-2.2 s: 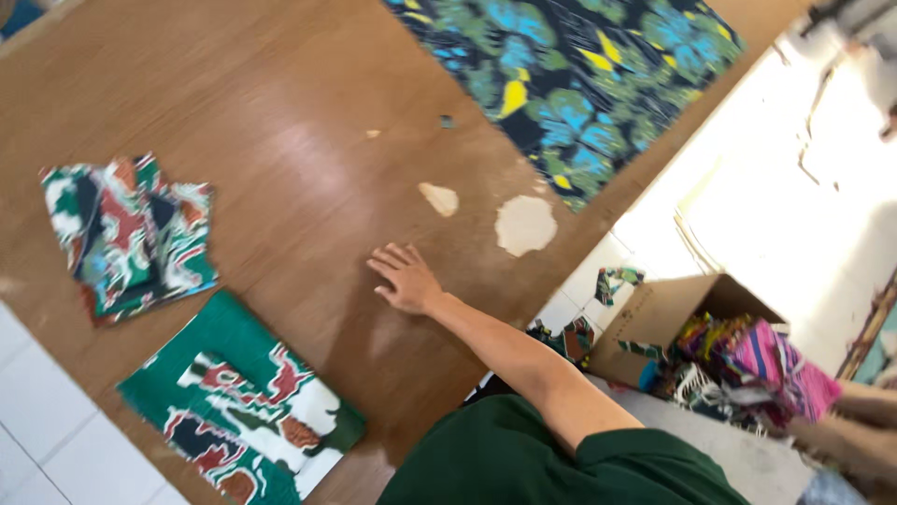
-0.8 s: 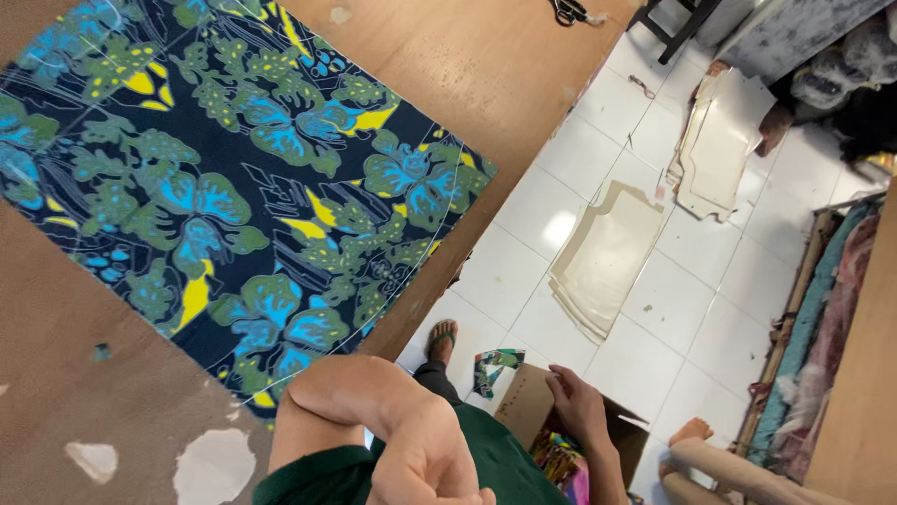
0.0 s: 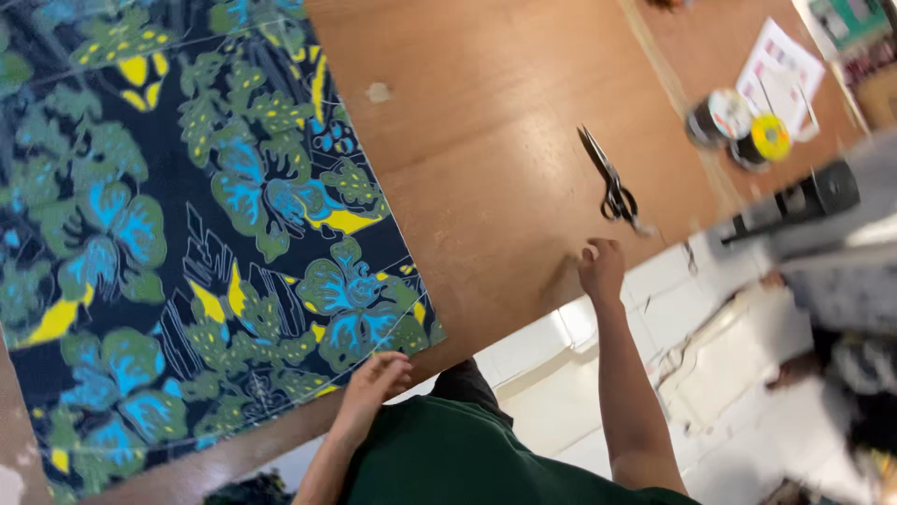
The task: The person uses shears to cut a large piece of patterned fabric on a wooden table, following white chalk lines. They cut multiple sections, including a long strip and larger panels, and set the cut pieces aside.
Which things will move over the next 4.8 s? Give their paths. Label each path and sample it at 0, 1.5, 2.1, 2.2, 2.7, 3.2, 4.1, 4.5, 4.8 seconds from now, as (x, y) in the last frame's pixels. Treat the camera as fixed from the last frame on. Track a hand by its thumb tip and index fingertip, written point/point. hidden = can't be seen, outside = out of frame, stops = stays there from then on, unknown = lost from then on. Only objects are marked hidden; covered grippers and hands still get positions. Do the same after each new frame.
black-handled shears: (610, 178) (547, 197) (532, 240) (535, 241) (535, 238) (525, 246) (507, 274) (501, 284) (489, 291)
left hand: (397, 367)/(403, 362) (474, 295)/(484, 295) (472, 290)/(485, 295) (474, 289)/(488, 295) (476, 290)/(489, 296) (482, 292)/(494, 301) (488, 292)/(501, 305) stops
right hand: (586, 250)/(590, 242) (547, 197)/(557, 191) (515, 229)/(523, 216) (518, 230)/(526, 216) (519, 228)/(527, 213) (509, 237)/(513, 219) (487, 274)/(496, 258) (470, 289)/(485, 275) (459, 302)/(474, 288)

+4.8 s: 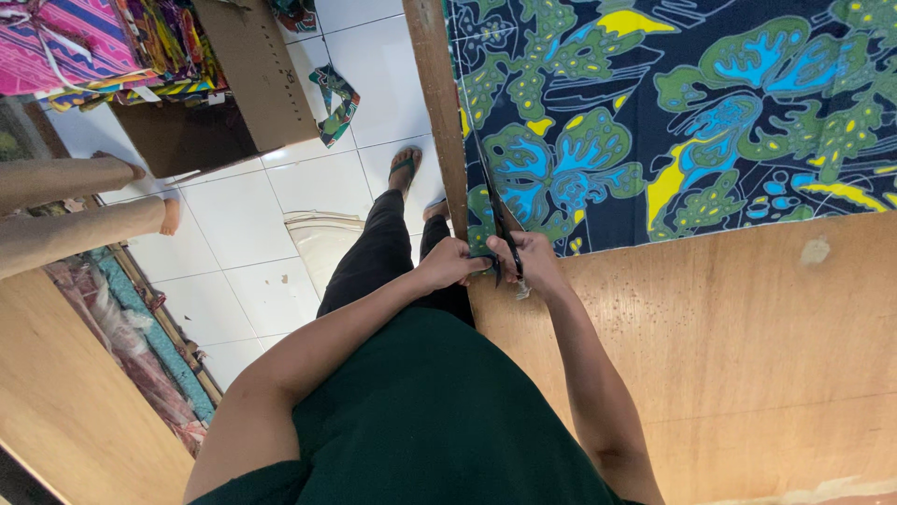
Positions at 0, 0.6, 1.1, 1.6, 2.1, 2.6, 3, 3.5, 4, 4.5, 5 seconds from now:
black-handled shears: (499, 217) (480, 162) (477, 138) (481, 116) (489, 89) (475, 139) (454, 66) (443, 28) outside outside outside
long green floral fabric strip: (478, 217) (477, 230) (481, 240) (484, 233) (479, 210) outside hidden hidden hidden hidden hidden
left hand: (490, 263)/(470, 276) (486, 264)/(474, 275) (489, 272)/(467, 284) (488, 279)/(466, 288) (463, 258)/(453, 264) outside outside outside outside outside outside
right hand: (489, 236)/(501, 256) (471, 182)/(484, 211) (466, 155)/(476, 186) (468, 124)/(477, 163) (476, 102)/(484, 144) (462, 154)/(467, 177) (437, 89)/(447, 119) (420, 44)/(429, 81) (409, 3)/(418, 44) outside/(405, 1) outside

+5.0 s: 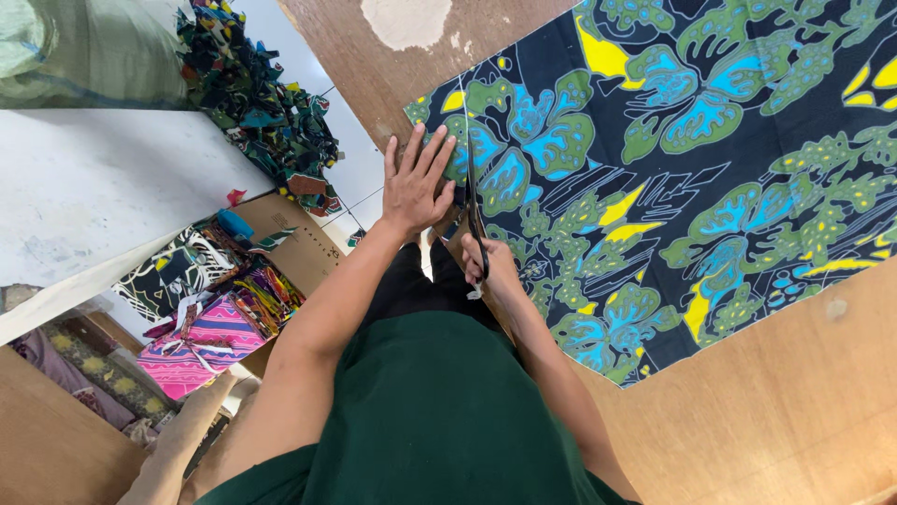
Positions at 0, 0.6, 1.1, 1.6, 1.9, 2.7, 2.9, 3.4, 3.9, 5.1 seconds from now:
black-handled shears: (475, 222) (464, 180) (460, 155) (476, 160) (482, 148) (689, 375) (695, 420) (760, 429) (802, 431) outside
navy floral fabric panel: (708, 168) (708, 168) (708, 168) (708, 168) (708, 168) (708, 168) (708, 168) (708, 168) (727, 140) (674, 119)
green, blue and yellow fabric corner offcut: (442, 121) (442, 121) (442, 121) (429, 154) (382, 242) hidden hidden hidden hidden hidden
left hand: (451, 185)/(452, 139) (450, 182)/(453, 135) (448, 183)/(449, 135) (419, 196)/(418, 179) (364, 252)/(369, 247) outside (513, 186)/(524, 176) (563, 254)/(574, 253) (563, 268)/(570, 264) outside
right hand: (466, 238)/(469, 262) (465, 209)/(470, 235) (466, 181)/(472, 209) (490, 201)/(494, 209) (507, 187)/(510, 197) (635, 342)/(616, 349) (630, 368)/(609, 377) (689, 377)/(684, 399) (713, 381)/(714, 402) (843, 239)/(855, 243)

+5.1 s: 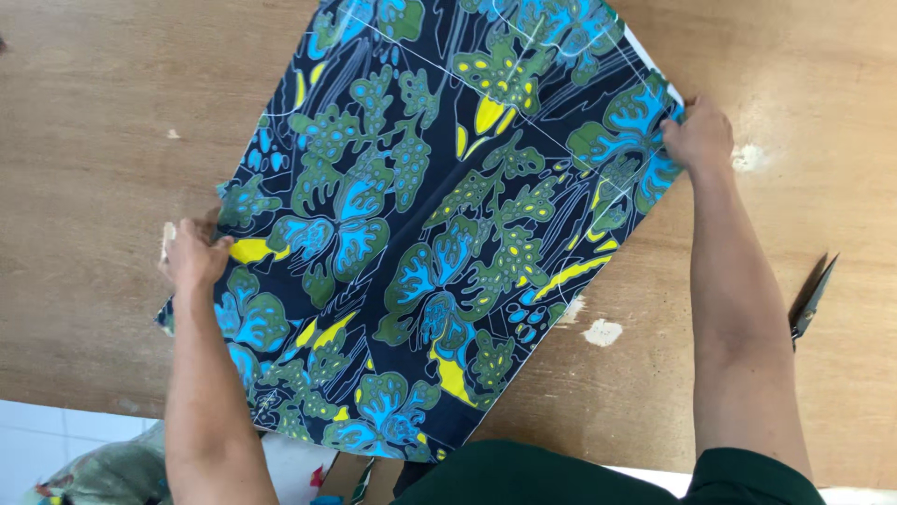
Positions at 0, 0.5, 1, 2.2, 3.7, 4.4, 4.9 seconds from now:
navy floral fabric panel: (435, 210) (437, 206) (456, 96) (487, 94) stops
right hand: (665, 124)/(690, 107) (667, 275)/(675, 280) (536, 333)/(542, 326) (546, 267)/(556, 245) (589, 162)/(631, 133) (593, 275)/(635, 254) (627, 296)/(661, 280)

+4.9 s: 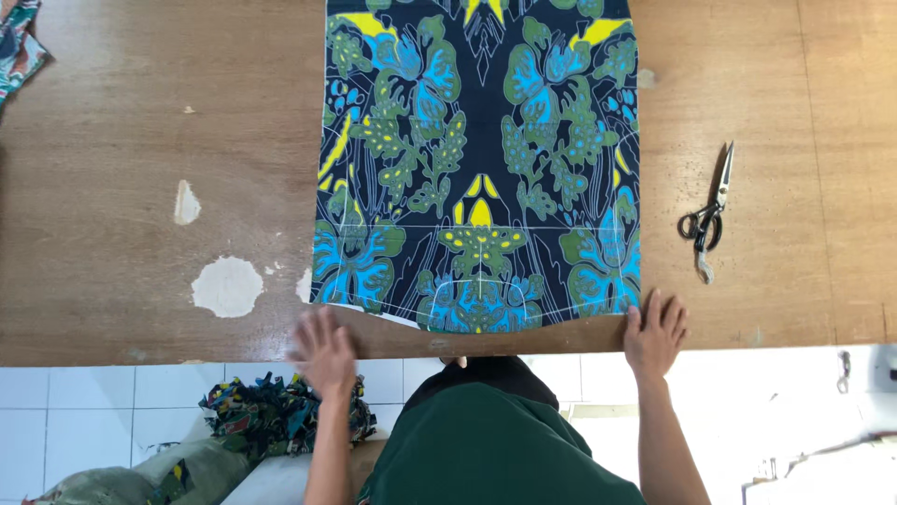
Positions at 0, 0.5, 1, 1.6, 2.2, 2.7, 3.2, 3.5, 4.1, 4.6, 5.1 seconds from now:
black-handled shears: (713, 206) (713, 206) (732, 217) (749, 229) (731, 342) (718, 348) (692, 350) (679, 353) (657, 367) (643, 373) (691, 364)
narrow blue fabric strip: hidden hidden hidden hidden hidden hidden (614, 368) (614, 368) (608, 371) (611, 369) (525, 411)
left hand: (341, 328)/(320, 307) (327, 366)/(310, 355) (513, 347)/(511, 337) (648, 346)/(641, 338) (652, 378)/(656, 372) (644, 366)/(653, 372) (643, 363)/(652, 368) (643, 362)/(651, 366) (642, 364)/(652, 370) (648, 364)/(657, 371) (526, 458)/(512, 464)
right hand: (628, 305)/(652, 285) (663, 292)/(672, 284) (680, 245)/(696, 231) (720, 253)/(723, 252) (728, 343)/(743, 335) (715, 354)/(728, 341) (696, 352)/(711, 340) (684, 354)/(699, 341) (648, 367)/(662, 356) (631, 371)/(646, 359) (696, 374)/(712, 369)

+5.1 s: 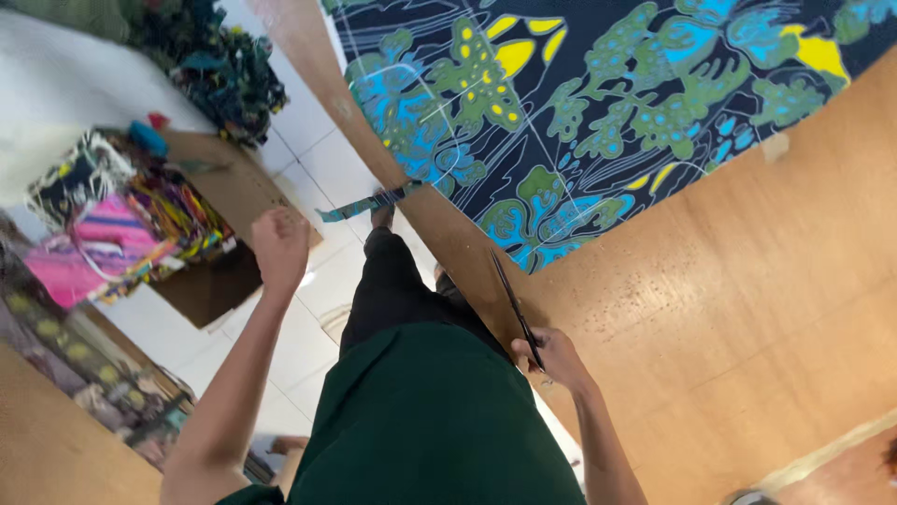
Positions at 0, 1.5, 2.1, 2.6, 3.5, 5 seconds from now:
black-handled shears: (519, 316) (370, 187) (375, 201) (399, 206) (478, 205) (473, 128)
left hand: (318, 226)/(303, 216) (390, 139)/(391, 134) (392, 140)/(392, 134) (395, 145)/(399, 140) (417, 165)/(432, 156) (417, 178)/(432, 170)
right hand: (509, 342)/(523, 356) (343, 190)/(330, 203) (349, 203)/(339, 224) (374, 216)/(367, 236) (470, 235)/(484, 253) (476, 157)/(499, 166)

